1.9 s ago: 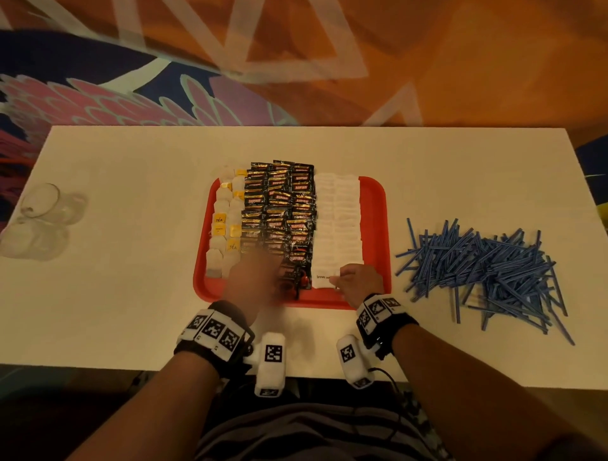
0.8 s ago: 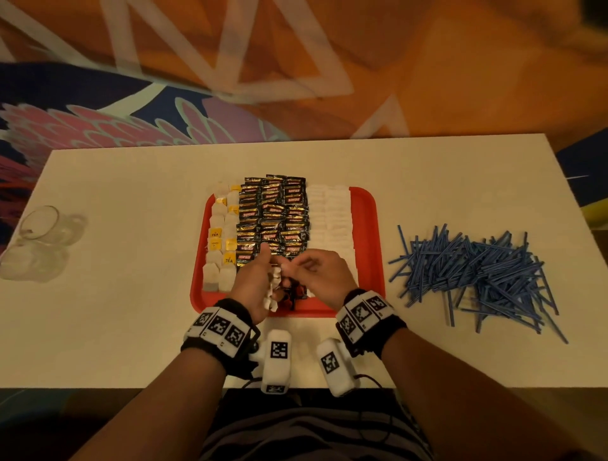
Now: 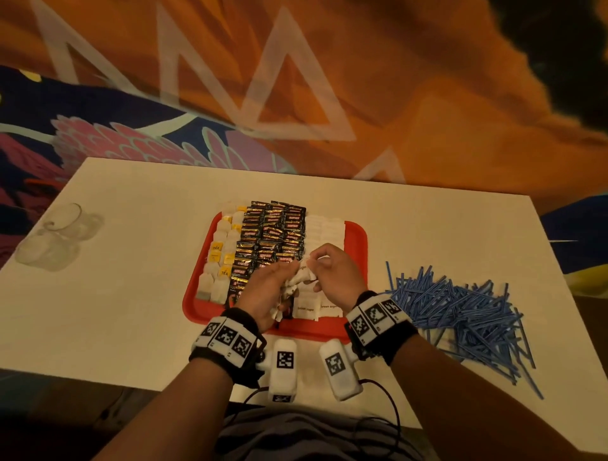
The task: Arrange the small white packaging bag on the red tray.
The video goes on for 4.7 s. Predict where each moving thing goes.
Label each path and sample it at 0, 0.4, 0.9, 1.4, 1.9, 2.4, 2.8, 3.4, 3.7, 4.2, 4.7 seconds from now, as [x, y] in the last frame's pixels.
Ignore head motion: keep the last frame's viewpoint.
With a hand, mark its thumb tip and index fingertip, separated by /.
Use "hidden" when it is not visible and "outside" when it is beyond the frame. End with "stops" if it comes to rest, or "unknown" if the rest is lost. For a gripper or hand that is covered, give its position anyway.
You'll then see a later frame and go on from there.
small white sugar packet: [305, 269] [305, 279] [313, 284] [315, 297] [332, 310] stops
small white sugar packet: hidden hidden hidden hidden hidden hidden [283, 302] [313, 261] [317, 265] [317, 273] [306, 287]
left hand: [297, 262]/[304, 269] [306, 285]/[305, 281] [300, 272]/[303, 287] [310, 281]/[309, 293] [283, 298]/[289, 310] [274, 304]/[283, 309] [277, 303]/[287, 292] [309, 257]/[313, 258] [312, 257]/[312, 256] [309, 264]/[311, 263] [289, 270]/[294, 270]
right hand: [309, 258]/[309, 260] [309, 273]/[313, 278] [321, 274]/[318, 280] [319, 294]/[326, 301] [331, 311]/[340, 309] [330, 309]/[336, 303] [326, 296]/[327, 288] [318, 264]/[322, 260] [313, 265]/[317, 259] [318, 266]/[323, 271] [309, 292]/[314, 291]

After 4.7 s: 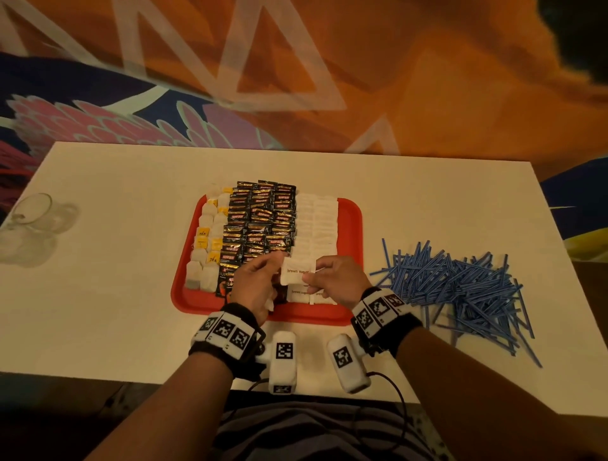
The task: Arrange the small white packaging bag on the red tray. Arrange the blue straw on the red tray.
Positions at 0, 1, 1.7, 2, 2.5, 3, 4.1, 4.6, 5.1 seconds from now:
small white sugar packet: [298, 271] [297, 301] stops
small white sugar packet: hidden [242, 314] [287, 274] [303, 279] [314, 281] [320, 297] [320, 301] hidden hidden
left hand: [279, 254]/[284, 253] [241, 297]/[251, 288] [283, 273]/[280, 258] [289, 267]/[282, 259] [300, 277]/[310, 271] [288, 290]/[295, 280] [297, 318]/[307, 301] [341, 295]/[343, 275] [433, 291]/[394, 245]
right hand: [302, 276]/[307, 274] [303, 304]/[302, 295] [290, 278]/[296, 274] [302, 280]/[309, 264] [318, 267]/[318, 266] [325, 294]/[329, 289] [327, 298]/[318, 287] [365, 312]/[367, 297] [456, 329]/[456, 318]

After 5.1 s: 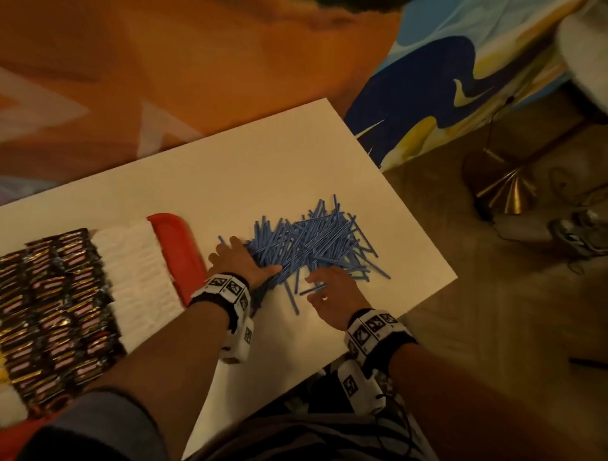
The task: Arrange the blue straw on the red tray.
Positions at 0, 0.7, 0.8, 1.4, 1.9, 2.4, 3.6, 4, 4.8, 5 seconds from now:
bundle of blue straws: [258, 255] [270, 241] [263, 242] [244, 235] [262, 214] [223, 175] outside outside [38, 111] [36, 112]
left hand: [281, 266]/[232, 238] [264, 254]/[255, 254] [258, 252]/[250, 255] [249, 255]/[256, 245] [264, 238]/[267, 227] [239, 211]/[254, 205] outside outside [69, 48]/[122, 114] [71, 76]/[88, 123]
right hand: [308, 294]/[306, 282] [315, 271]/[314, 266] [315, 271]/[314, 265] [296, 237]/[295, 238] [238, 153]/[230, 164] [164, 57]/[170, 119] [59, 154]/[43, 179] [103, 177]/[95, 213] [99, 153]/[103, 127] [88, 166]/[73, 125]

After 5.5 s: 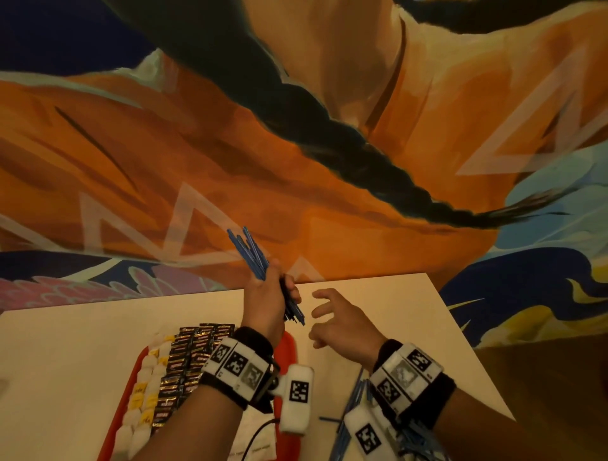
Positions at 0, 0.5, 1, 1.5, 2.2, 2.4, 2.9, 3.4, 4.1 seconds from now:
bundle of blue straws: [267, 276] [287, 293] [297, 356] [304, 371] [290, 354] [293, 353] [294, 362] [301, 359] [278, 361]
left hand: [277, 261]/[283, 273] [300, 295]/[298, 308] [304, 366]/[287, 368] [305, 376]/[302, 352] [281, 345]/[283, 347] [289, 335]/[295, 346] [291, 334]/[287, 357] [277, 339]/[288, 357] [286, 357]/[287, 358]
right hand: [309, 329]/[310, 295] [310, 324]/[300, 312] [289, 345]/[298, 360] [315, 369]/[317, 368] [302, 316]/[306, 322] [296, 313]/[291, 327] [300, 381]/[310, 383] [301, 374]/[312, 380] [301, 416]/[310, 405]

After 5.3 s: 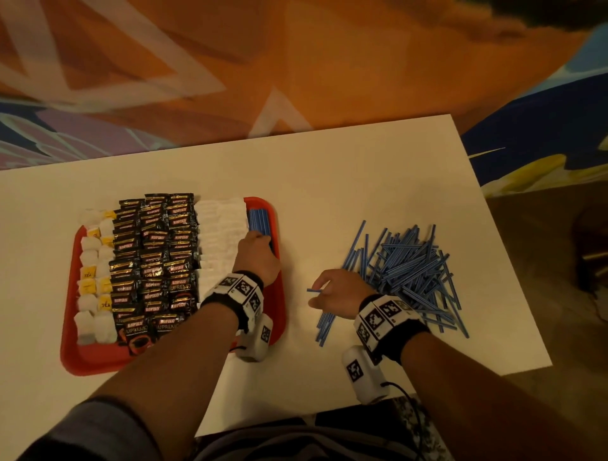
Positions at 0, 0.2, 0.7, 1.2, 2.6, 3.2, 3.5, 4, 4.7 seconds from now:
bundle of blue straws: hidden hidden hidden hidden [359, 235] [351, 233] [367, 233] [382, 229] [421, 221]
loose pile of blue straws: [407, 271] [407, 271] [416, 274] [421, 272] [399, 282] stops
left hand: [268, 254]/[266, 239] [287, 261]/[288, 245] [337, 308]/[334, 273] [375, 270]/[358, 243] [351, 248]/[356, 259] [343, 250]/[358, 249] [358, 256]/[364, 252] [391, 265]/[383, 245] [386, 267]/[374, 283]
right hand: [306, 301]/[313, 292] [315, 305]/[322, 295] [426, 322]/[446, 296] [432, 311]/[440, 291] [438, 306]/[440, 301] [403, 238]/[413, 229] [342, 234]/[374, 204] [378, 206]/[370, 207] [434, 184]/[418, 194]

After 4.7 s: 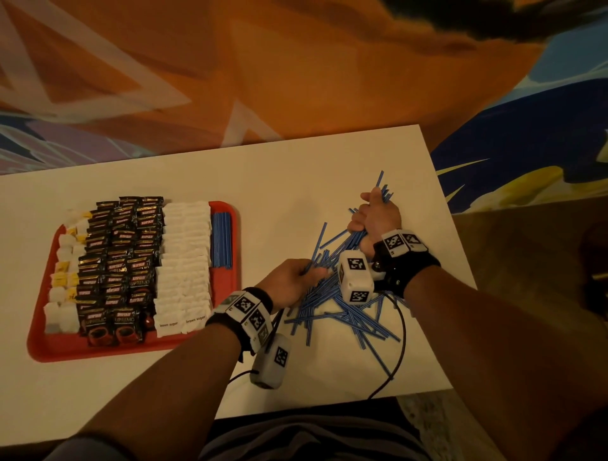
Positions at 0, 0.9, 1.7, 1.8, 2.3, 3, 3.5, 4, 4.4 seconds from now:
bundle of blue straws: [366, 225] [358, 229] [301, 251] [289, 253] [243, 250] [272, 220] [265, 222] [253, 215] [239, 223]
left hand: [325, 268]/[310, 283] [322, 265]/[321, 281] [240, 193]/[255, 224] [231, 192]/[246, 224] [219, 205]/[218, 214] [240, 220]/[260, 223] [262, 222]/[280, 224] [269, 236]/[276, 209] [273, 224]/[230, 248]
right hand: [378, 189]/[361, 198] [367, 187]/[351, 199] [268, 258]/[287, 263] [261, 270]/[279, 271] [241, 266]/[250, 278] [263, 189]/[239, 188] [251, 193]/[230, 194] [227, 204]/[217, 212] [226, 61]/[236, 84]

